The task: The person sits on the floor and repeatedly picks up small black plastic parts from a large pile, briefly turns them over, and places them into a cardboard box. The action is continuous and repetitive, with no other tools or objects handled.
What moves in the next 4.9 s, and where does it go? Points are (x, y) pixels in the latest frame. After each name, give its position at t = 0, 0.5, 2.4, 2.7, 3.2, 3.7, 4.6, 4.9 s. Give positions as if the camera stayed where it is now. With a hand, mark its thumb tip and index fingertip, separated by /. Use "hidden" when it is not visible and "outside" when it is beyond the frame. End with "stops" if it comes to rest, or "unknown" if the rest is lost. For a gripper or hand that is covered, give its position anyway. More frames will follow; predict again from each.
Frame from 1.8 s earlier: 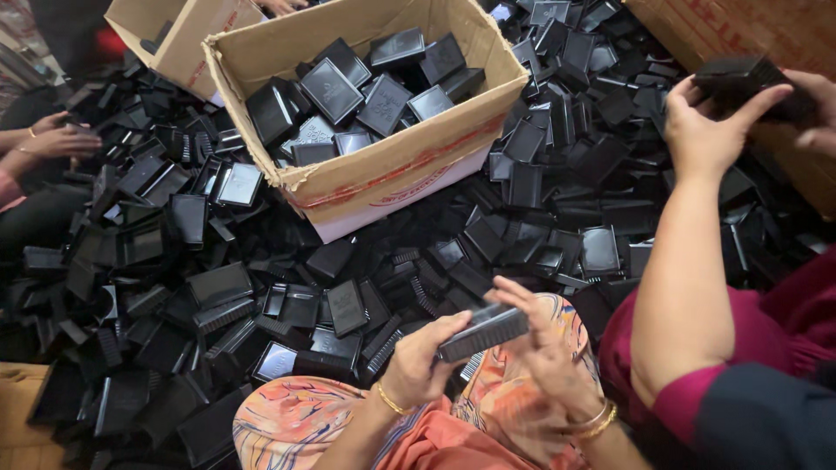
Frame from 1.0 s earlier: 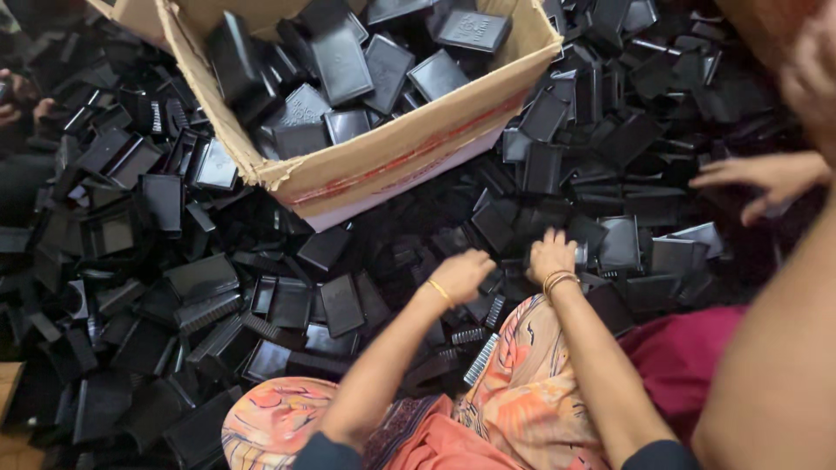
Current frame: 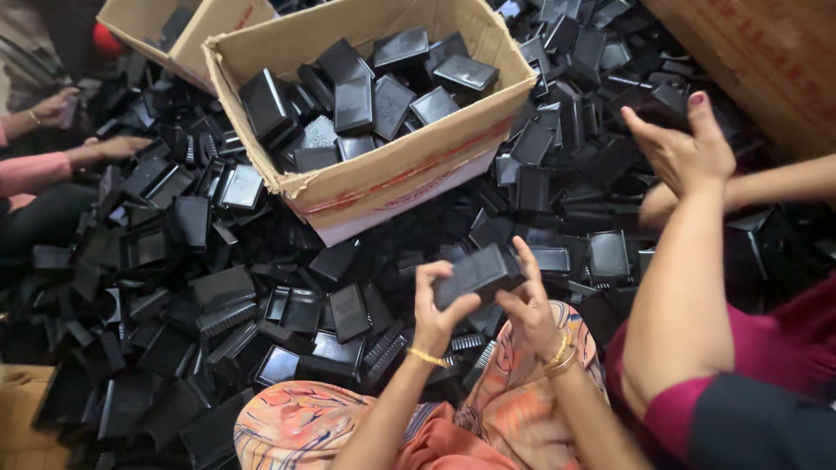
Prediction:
black plastic case: (475, 275) (477, 295) (318, 72) stops
black plastic case: hidden hidden hidden hidden (421, 284) (389, 319) (438, 321) (430, 331)
left hand: (478, 300)/(449, 273) (481, 339)/(460, 288) (486, 287)/(495, 277) (540, 283)/(555, 256) (410, 282)/(402, 261) (375, 329)/(369, 302) (439, 358)/(417, 319) (434, 358)/(420, 314)
right hand: (500, 301)/(519, 244) (492, 332)/(496, 253) (706, 158)/(669, 105) (830, 155)/(817, 91) (453, 365)/(461, 329) (452, 334)/(458, 306) (447, 363)/(460, 273) (440, 376)/(447, 293)

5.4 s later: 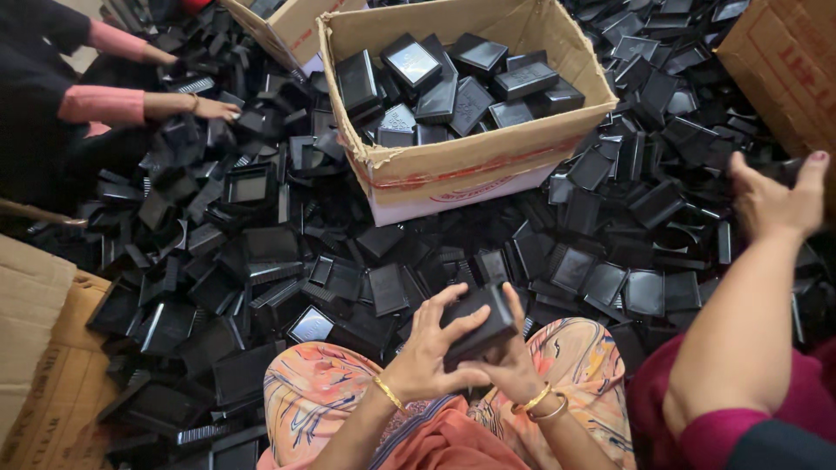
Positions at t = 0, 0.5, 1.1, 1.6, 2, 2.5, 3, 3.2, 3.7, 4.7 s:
black plastic case: (477, 322) (479, 307) (357, 82) stops
black plastic case: hidden hidden hidden hidden hidden (289, 353) (344, 327) (461, 346) (461, 351) (369, 86)
left hand: (479, 367)/(479, 312) (448, 320)/(454, 291) (368, 272)/(347, 255) (353, 262)/(334, 244) (312, 226)/(308, 211) (293, 354)/(283, 345) (356, 346)/(343, 311) (457, 386)/(459, 339) (464, 392)/(467, 344) (366, 162)/(362, 120)
right hand: (467, 363)/(508, 287) (494, 324)/(499, 298) (496, 338)/(514, 307) (501, 327)/(505, 295) (499, 358)/(484, 320) (510, 338)/(504, 303) (481, 316)/(485, 277) (484, 360)/(480, 298) (490, 387)/(482, 306) (463, 335)/(476, 296)

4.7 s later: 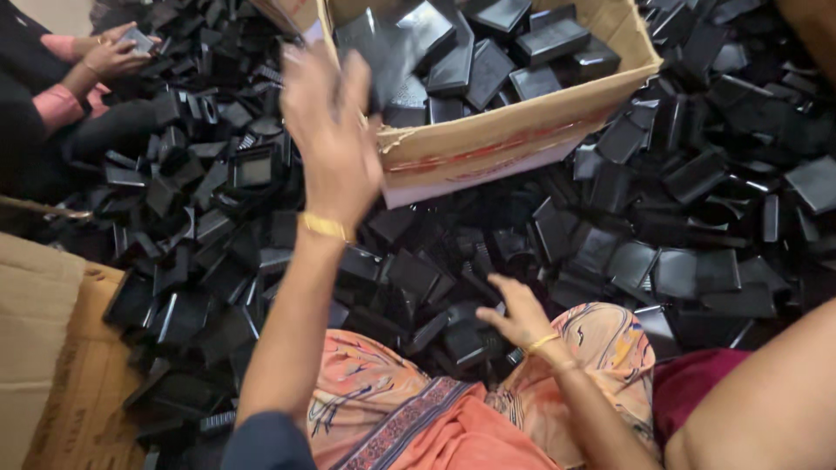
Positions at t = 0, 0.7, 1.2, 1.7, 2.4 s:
black plastic case: (372, 55) (450, 108) stops
black plastic case: hidden (457, 354) (495, 316) (484, 319) (486, 327)
left hand: (372, 143)/(365, 97) (456, 262)/(454, 243) (482, 318)/(480, 275) (481, 355)/(478, 295) (479, 376)/(486, 320)
right hand: (480, 317)/(493, 277) (456, 379)/(460, 332) (507, 341)/(512, 287) (497, 360)/(520, 276) (503, 349)/(528, 279)

